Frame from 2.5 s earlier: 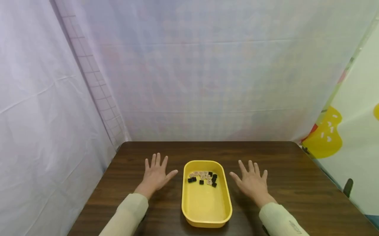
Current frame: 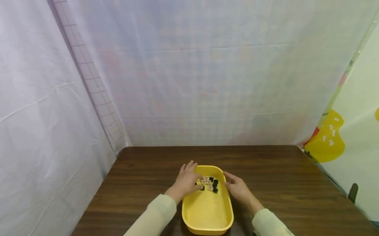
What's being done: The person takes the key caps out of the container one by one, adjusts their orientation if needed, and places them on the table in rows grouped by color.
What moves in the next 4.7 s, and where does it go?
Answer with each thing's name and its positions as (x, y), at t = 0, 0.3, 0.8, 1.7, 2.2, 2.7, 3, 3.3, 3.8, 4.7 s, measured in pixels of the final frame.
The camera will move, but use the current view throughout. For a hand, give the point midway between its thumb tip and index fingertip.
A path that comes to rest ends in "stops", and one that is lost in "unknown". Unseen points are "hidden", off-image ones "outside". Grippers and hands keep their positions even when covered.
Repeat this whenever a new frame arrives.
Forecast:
black key cap: (203, 189) (203, 188) (203, 187) (204, 182) (179, 163) (166, 174) (167, 180) (168, 182) (168, 182) hidden
left hand: (208, 182) (210, 182) (208, 186) (211, 182) (188, 162) (173, 172) (174, 178) (175, 181) (175, 180) (181, 170)

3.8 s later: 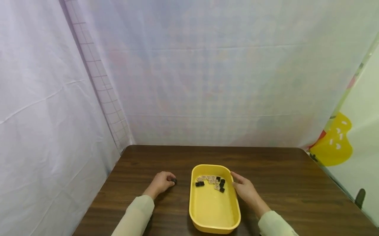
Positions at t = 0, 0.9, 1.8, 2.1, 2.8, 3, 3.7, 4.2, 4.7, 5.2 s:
black key cap: (202, 184) (202, 184) (202, 183) (203, 183) (203, 182) (205, 178) (200, 167) (198, 166) (181, 164) (178, 165)
left hand: (181, 179) (187, 168) (209, 179) (208, 182) (209, 181) (210, 177) (207, 166) (203, 165) (188, 163) (184, 162)

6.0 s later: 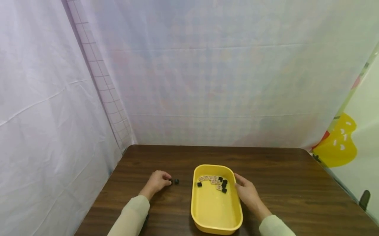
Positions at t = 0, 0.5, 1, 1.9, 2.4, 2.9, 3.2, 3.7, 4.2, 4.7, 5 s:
black key cap: (200, 184) (200, 184) (200, 184) hidden hidden (204, 176) (201, 169) (186, 162) (167, 165) (164, 177) (166, 180)
left hand: (177, 179) (178, 179) (195, 168) (205, 181) (204, 181) (211, 176) (208, 167) (194, 162) (175, 164) (171, 176) (172, 179)

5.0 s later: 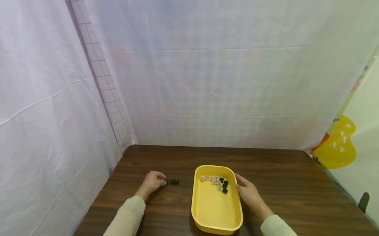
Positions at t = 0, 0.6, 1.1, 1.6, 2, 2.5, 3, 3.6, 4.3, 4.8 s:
black key cap: (225, 191) (225, 191) (225, 191) (225, 191) (225, 191) (225, 191) (225, 195) (223, 187) (221, 179) (218, 176)
left hand: (172, 179) (175, 180) (176, 175) (196, 166) (223, 172) (229, 186) (230, 191) (229, 187) (225, 180) (223, 177)

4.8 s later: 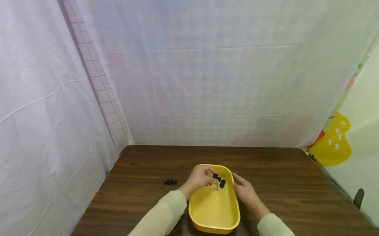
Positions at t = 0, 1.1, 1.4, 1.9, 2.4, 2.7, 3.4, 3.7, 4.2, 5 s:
black key cap: (215, 176) (193, 164) (175, 165) (160, 171) (159, 178) (162, 180) stops
left hand: (220, 176) (200, 163) (182, 163) (168, 169) (166, 177) (168, 179) (170, 177) (178, 167) (214, 165) (225, 183)

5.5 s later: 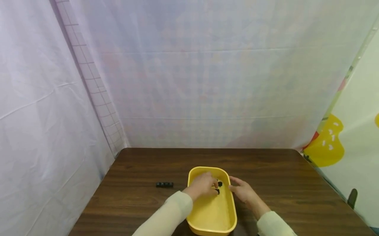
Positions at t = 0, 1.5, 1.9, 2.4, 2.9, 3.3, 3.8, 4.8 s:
black key cap: (217, 191) (214, 180) (214, 178) (209, 172) (191, 166) (163, 169) (152, 181) (154, 183)
left hand: (222, 188) (219, 180) (219, 178) (216, 171) (198, 164) (171, 167) (158, 179) (161, 179)

